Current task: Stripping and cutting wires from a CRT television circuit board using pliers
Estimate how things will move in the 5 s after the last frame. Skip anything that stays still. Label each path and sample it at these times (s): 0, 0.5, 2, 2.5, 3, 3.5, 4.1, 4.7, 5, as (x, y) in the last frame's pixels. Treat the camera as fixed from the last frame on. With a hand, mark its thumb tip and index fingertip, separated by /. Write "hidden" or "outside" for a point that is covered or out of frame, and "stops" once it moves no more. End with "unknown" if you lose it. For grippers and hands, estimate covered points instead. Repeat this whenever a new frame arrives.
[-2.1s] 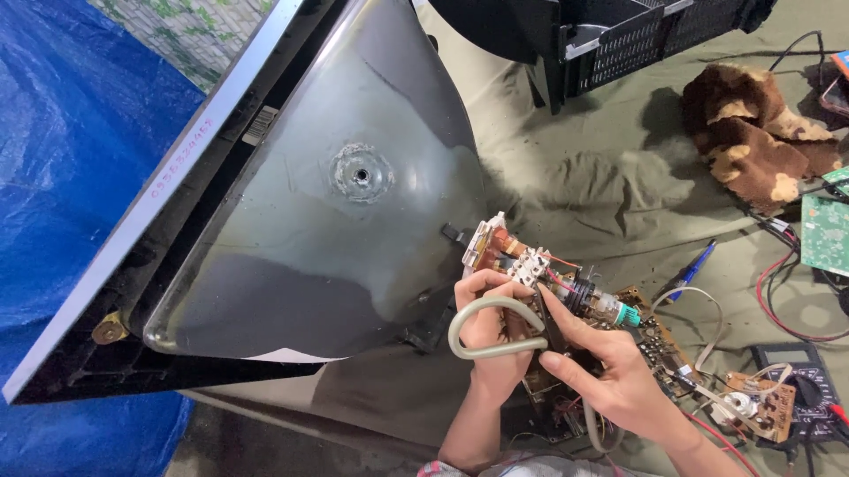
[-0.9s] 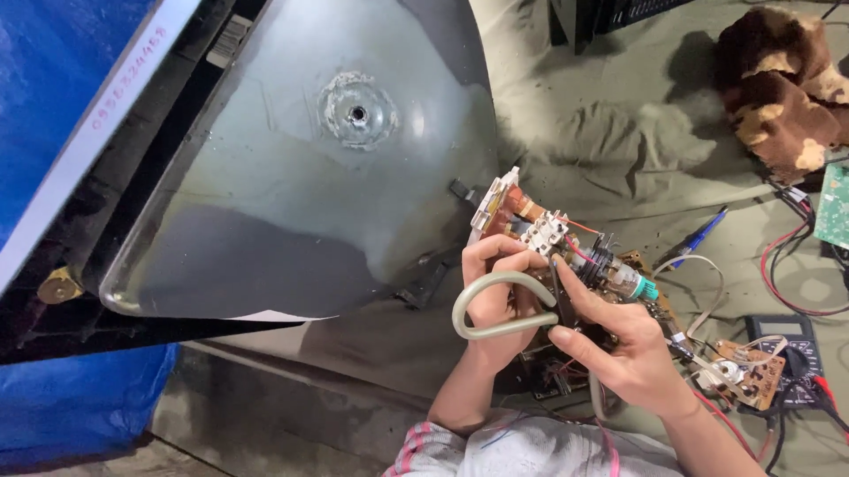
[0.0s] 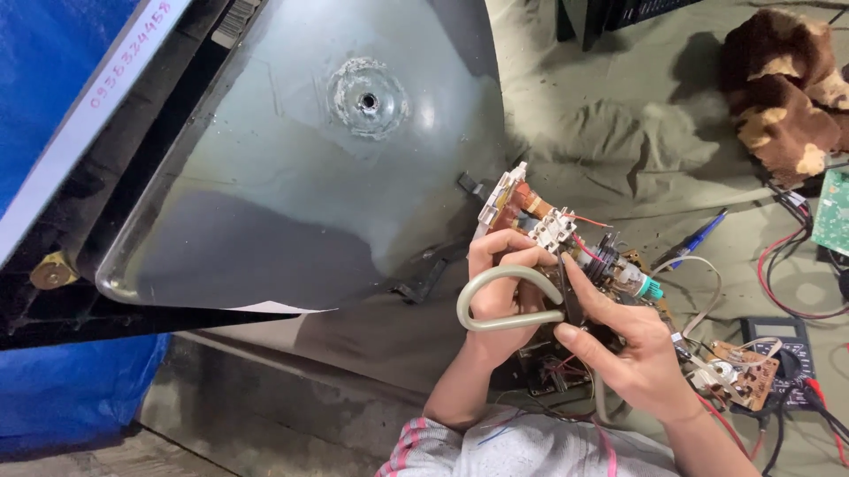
scissors with grey loop handles: (573, 313) (581, 329) (579, 314) (582, 313) (578, 313) (598, 328) (594, 326) (587, 317) (585, 315)
right hand: (567, 339)/(567, 271) (574, 358)/(576, 261) (566, 338)/(564, 259) (570, 330)/(574, 261) (565, 329)/(573, 260) (583, 353)/(588, 263) (582, 350)/(577, 259) (571, 341)/(574, 253) (573, 339)/(571, 259)

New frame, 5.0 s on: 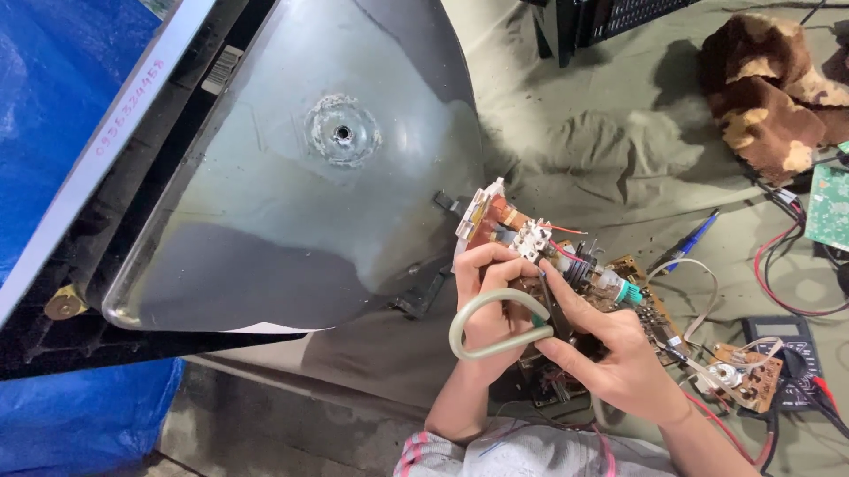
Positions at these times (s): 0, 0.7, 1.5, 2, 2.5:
scissors with grey loop handles: (560, 327) (586, 317) (558, 329) (557, 326) (610, 308)
right hand: (550, 351)/(544, 274) (571, 341)/(568, 264) (547, 353)/(538, 272) (545, 347)/(542, 274) (587, 331)/(617, 252)

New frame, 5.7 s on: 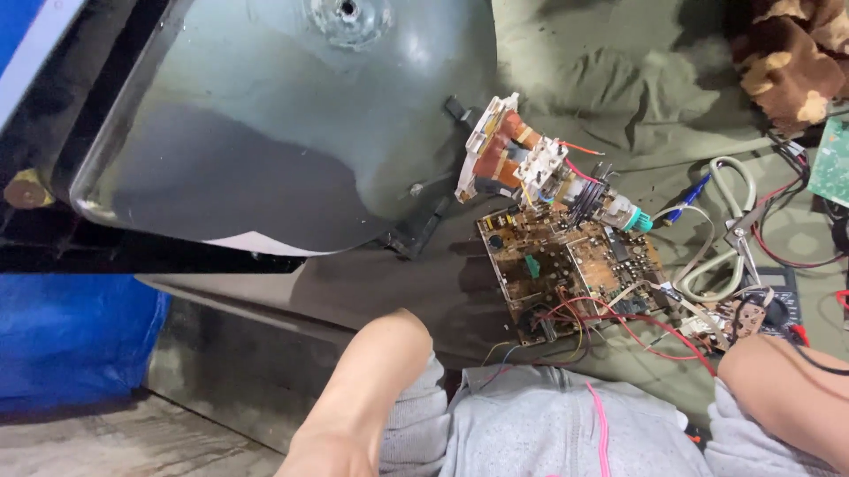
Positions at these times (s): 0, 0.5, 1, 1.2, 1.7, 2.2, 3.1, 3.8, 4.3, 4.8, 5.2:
scissors with grey loop handles: (734, 232) (734, 232) (734, 232) (734, 232) (734, 232) (734, 232) (734, 232) (751, 198) (830, 155) (561, 216) (560, 211)

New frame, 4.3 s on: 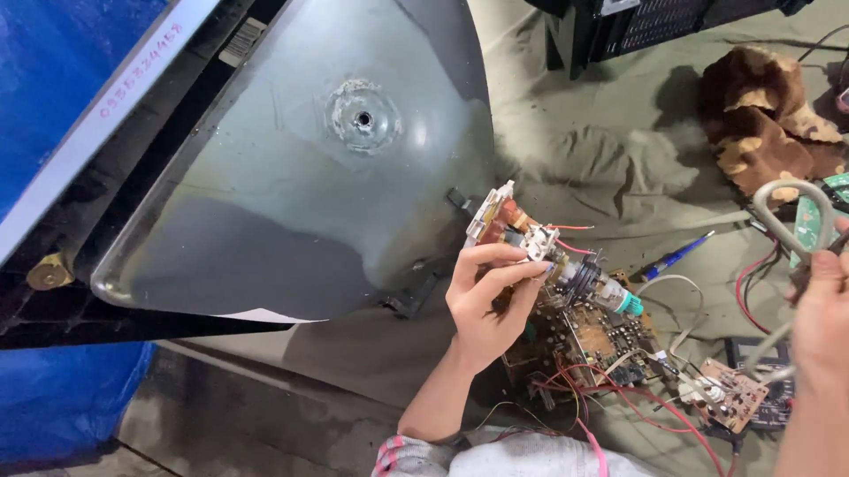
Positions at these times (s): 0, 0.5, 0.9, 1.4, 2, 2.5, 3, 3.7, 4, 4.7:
scissors with grey loop handles: (804, 262) (562, 329) (561, 323) (561, 320) (557, 316) (555, 312) (570, 332) (563, 329) stops
right hand: (818, 263)/(833, 228) (563, 335)/(558, 268) (558, 325)/(551, 273) (558, 325)/(550, 285) (557, 317)/(553, 287) (553, 315)/(553, 280) (575, 328)/(571, 286) (560, 329)/(559, 273) (559, 329)/(558, 275) (560, 327)/(556, 282)

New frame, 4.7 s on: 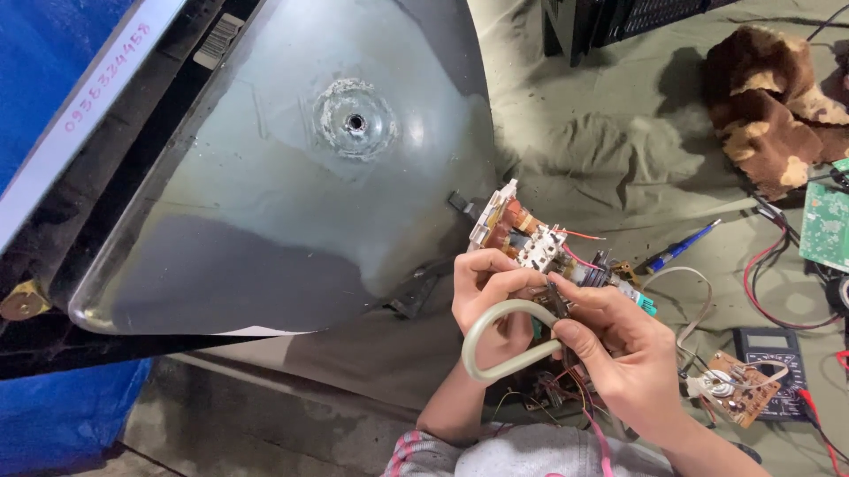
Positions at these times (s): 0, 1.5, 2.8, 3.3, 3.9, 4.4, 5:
scissors with grey loop handles: (562, 330) (592, 317) (604, 348) (603, 345) (598, 342) (564, 334) (567, 322)
right hand: (561, 334)/(556, 287) (601, 325)/(603, 279) (603, 313)/(549, 271) (604, 315)/(555, 268) (603, 312)/(558, 262) (563, 334)/(559, 264) (568, 322)/(565, 276)

